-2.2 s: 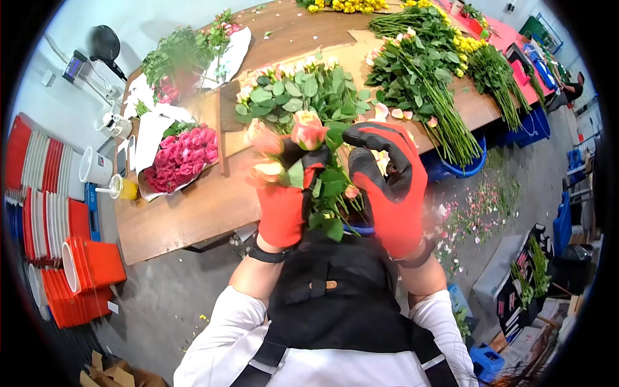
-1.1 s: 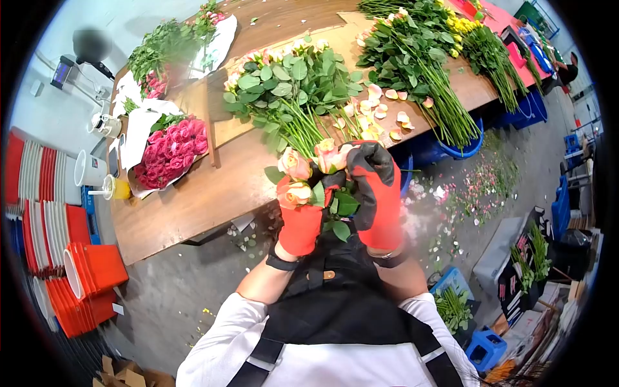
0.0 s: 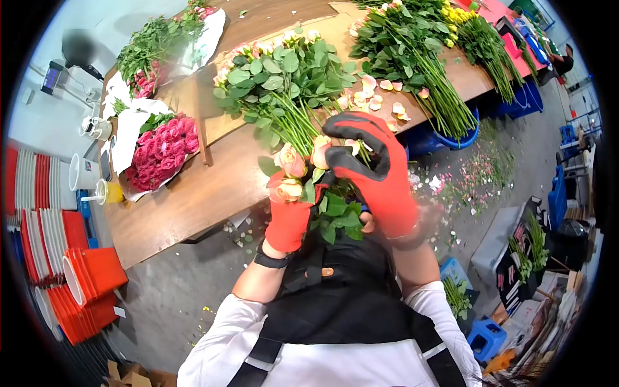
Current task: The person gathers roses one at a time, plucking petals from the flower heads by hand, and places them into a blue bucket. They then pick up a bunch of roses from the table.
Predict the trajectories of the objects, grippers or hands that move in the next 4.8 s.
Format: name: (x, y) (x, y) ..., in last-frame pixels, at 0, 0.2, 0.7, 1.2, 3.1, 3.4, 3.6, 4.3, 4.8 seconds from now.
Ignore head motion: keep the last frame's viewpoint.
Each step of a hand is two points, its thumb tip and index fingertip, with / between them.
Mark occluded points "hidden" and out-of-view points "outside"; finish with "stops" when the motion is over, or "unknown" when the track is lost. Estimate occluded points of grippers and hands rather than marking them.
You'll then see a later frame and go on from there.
bunch of peach roses: (308, 176) (307, 177) (289, 188) (282, 176) (300, 175) (300, 170) (304, 177) (303, 168) (307, 172)
left hand: (322, 177)/(314, 156) (317, 176)/(310, 158) (285, 179)/(289, 164) (276, 156)/(285, 145) (322, 179)/(307, 158) (319, 177)/(311, 151) (326, 180)/(317, 150) (323, 172)/(308, 145) (325, 181)/(305, 157)
right hand: (331, 161)/(336, 133) (336, 152)/(336, 138) (357, 128)/(369, 114) (368, 119)/(374, 114) (347, 165)/(355, 151) (359, 165)/(367, 139) (342, 174)/(351, 139) (375, 156)/(379, 137) (341, 179)/(360, 157)

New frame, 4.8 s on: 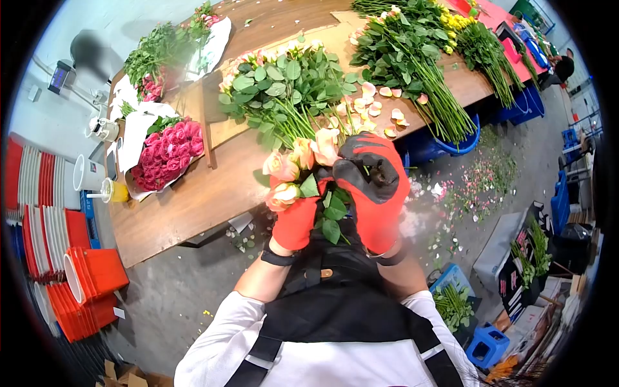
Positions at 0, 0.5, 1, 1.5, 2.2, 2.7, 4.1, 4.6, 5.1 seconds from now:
bunch of peach roses: (306, 172) (285, 168) (282, 175) (263, 153) (270, 163) (303, 186) (306, 179) (303, 181) (312, 180)
long-stemmed peach rose: hidden (332, 102) (332, 91) (307, 88) (300, 153) (322, 167) (326, 157) stops
left hand: (323, 181)/(304, 157) (279, 177)/(275, 146) (280, 175)/(275, 151) (256, 142)/(250, 118) (272, 168)/(271, 145) (315, 189)/(315, 165) (321, 190)/(319, 171) (320, 180)/(309, 161) (321, 188)/(325, 167)
right hand: (335, 173)/(352, 152) (364, 138)/(372, 127) (370, 128)/(377, 117) (377, 181)/(383, 167) (372, 196)/(375, 175) (332, 182)/(339, 161) (339, 175)/(350, 150) (328, 180)/(340, 165) (360, 179)/(360, 149)

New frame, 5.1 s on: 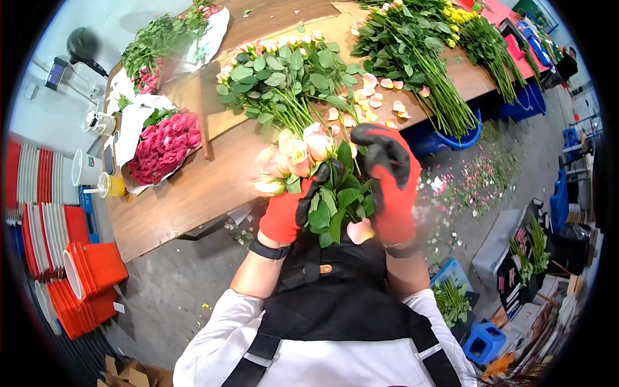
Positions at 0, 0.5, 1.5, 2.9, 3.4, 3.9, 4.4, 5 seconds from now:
bunch of peach roses: (311, 172) (310, 174) (319, 92) (407, 55) stops
bunch of peach roses: hidden hidden hidden (358, 86) (289, 126) (331, 170) (347, 168) (340, 167)
left hand: (321, 181)/(325, 159) (315, 175)/(318, 156) (254, 101)/(267, 85) (275, 157)/(285, 146) (279, 120)/(287, 105) (328, 184)/(321, 155) (338, 179)/(340, 166) (335, 173)/(327, 161)
right hand: (362, 173)/(362, 142) (364, 148)/(360, 136) (403, 184)/(406, 157) (377, 118)/(384, 111) (368, 205)/(369, 191) (345, 182)/(352, 149) (366, 165)/(373, 149) (343, 164)/(358, 146)

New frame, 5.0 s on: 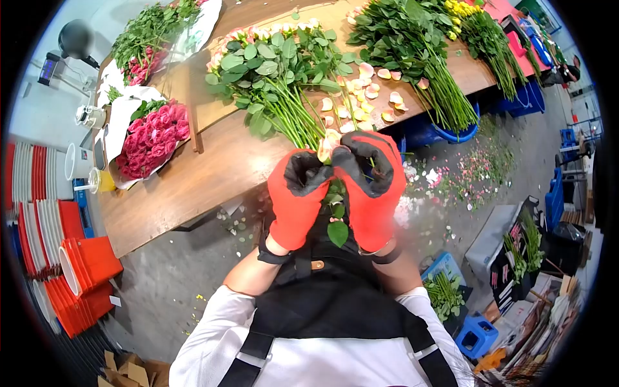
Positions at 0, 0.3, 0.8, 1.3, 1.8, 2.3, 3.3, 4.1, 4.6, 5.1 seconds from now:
bunch of peach roses: (332, 164) (319, 163) (296, 160) (260, 170) (245, 134) (304, 166) (314, 169) (312, 164) (280, 159) (260, 164)
long-stemmed peach rose: hidden hidden (333, 77) (324, 54) (253, 116) (305, 151) (322, 152) (321, 145) hidden hidden
long-stemmed peach rose: hidden hidden hidden hidden hidden hidden hidden hidden (338, 78) (343, 52)
left hand: (326, 171)/(318, 159) (313, 158)/(310, 152) (282, 154)/(278, 143) (250, 131)/(251, 115) (238, 123)/(228, 106) (298, 178)/(297, 154) (314, 180)/(321, 154) (320, 176)/(314, 152) (289, 175)/(275, 147) (250, 128)/(262, 121)
right hand: (335, 164)/(351, 144) (360, 160)/(366, 144) (350, 124)/(361, 114) (378, 160)/(383, 144) (370, 207)/(372, 190) (332, 161)/(332, 128) (334, 163)/(343, 136) (330, 162)/(343, 141) (359, 143)/(368, 126) (375, 144)/(380, 133)

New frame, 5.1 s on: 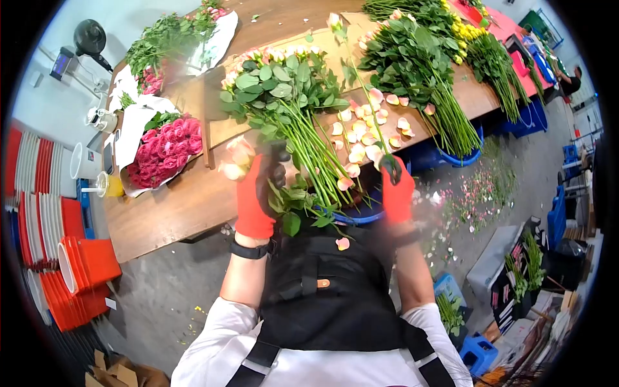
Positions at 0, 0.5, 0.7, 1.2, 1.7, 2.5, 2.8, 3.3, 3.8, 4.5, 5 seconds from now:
bunch of peach roses: (276, 186) (266, 150) (278, 154) (319, 192) (324, 193) (323, 189) (320, 190) (325, 191) (325, 190) (278, 189) (297, 179)
long-stemmed peach rose: (356, 79) (279, 136) (286, 141) (336, 173) (346, 179) (343, 171) (337, 171) (343, 174) (343, 173) hidden hidden
left hand: (267, 151)/(278, 145) (262, 143)/(264, 122) (283, 166)/(282, 141) (326, 210)/(317, 177) (331, 212)/(321, 184) (336, 204)/(321, 174) (334, 205)/(319, 174) (340, 205)/(312, 176) (341, 201)/(313, 174) (251, 173)/(268, 168) (277, 161)/(294, 164)
right hand: (383, 169)/(388, 159) (376, 238)/(379, 221) (372, 227)/(380, 203) (355, 196)/(365, 168) (362, 194)/(372, 169) (357, 195)/(370, 173) (373, 180)/(373, 160) (362, 190)/(368, 177) (352, 193)/(368, 179) (386, 120)/(406, 104) (357, 131)/(357, 109)

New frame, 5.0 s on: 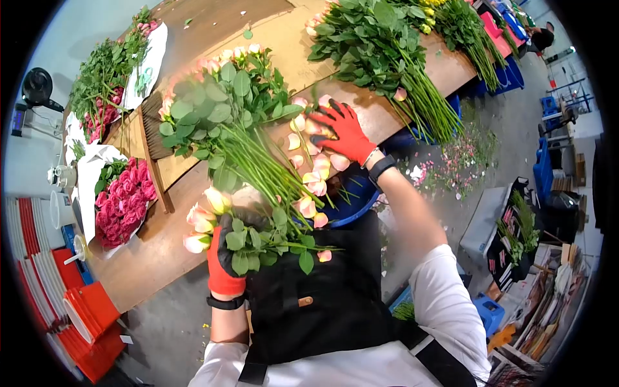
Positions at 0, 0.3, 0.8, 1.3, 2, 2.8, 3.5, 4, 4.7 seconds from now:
bunch of peach roses: (251, 236) (241, 241) (241, 257) (239, 252) (244, 261) (253, 239) (278, 251) (281, 246) (291, 255)
long-stemmed peach rose: hidden hidden (283, 130) (351, 151) (325, 179) (270, 208) (302, 227) (300, 222) (312, 230)
pile of loose rose petals: (319, 145) (333, 199) hidden hidden hidden hidden hidden hidden hidden
left hand: (224, 221)/(243, 218) (228, 238)/(235, 224) (227, 248)/(228, 241) (218, 234)/(227, 215) (223, 240)/(230, 217) (258, 248)/(252, 224) (295, 266)/(286, 244) (293, 259)/(280, 238) (293, 267)/(288, 247)
right hand: (316, 143)/(313, 116) (339, 176)/(334, 163) (307, 161)/(305, 135) (370, 224)/(368, 210) (365, 254)/(354, 243) (336, 259)/(332, 245) (308, 275)/(323, 266) (335, 275)/(358, 262) (341, 266)/(334, 233)

